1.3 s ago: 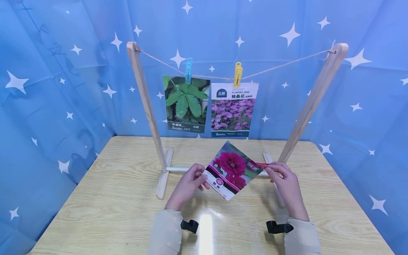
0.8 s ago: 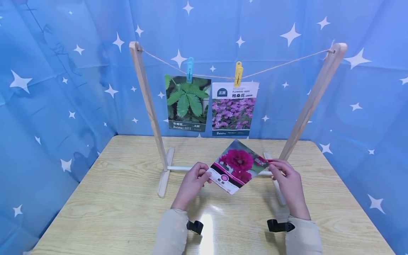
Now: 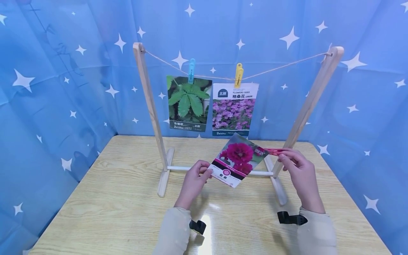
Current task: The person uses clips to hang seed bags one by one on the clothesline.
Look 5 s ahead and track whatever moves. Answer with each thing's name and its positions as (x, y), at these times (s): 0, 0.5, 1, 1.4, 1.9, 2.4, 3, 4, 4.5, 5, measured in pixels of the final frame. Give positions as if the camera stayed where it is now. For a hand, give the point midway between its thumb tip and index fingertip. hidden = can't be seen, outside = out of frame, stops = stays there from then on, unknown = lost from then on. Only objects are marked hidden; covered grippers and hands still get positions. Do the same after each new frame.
seed bag with magenta flower picture: (237, 160) (239, 158) (245, 155) (249, 153) (252, 145) (259, 137) (269, 134) (273, 119) (273, 114) (274, 111)
red clothespin: (275, 152) (278, 142) (280, 132) (282, 125) (283, 116) (285, 104) (290, 89) (294, 66) (293, 59) (294, 57)
left hand: (216, 168) (219, 166) (225, 166) (229, 164) (232, 156) (237, 149) (243, 147) (251, 137) (253, 133) (255, 131)
right hand: (286, 155) (289, 145) (292, 136) (295, 128) (297, 121) (298, 110) (302, 93) (306, 64) (306, 54) (308, 49)

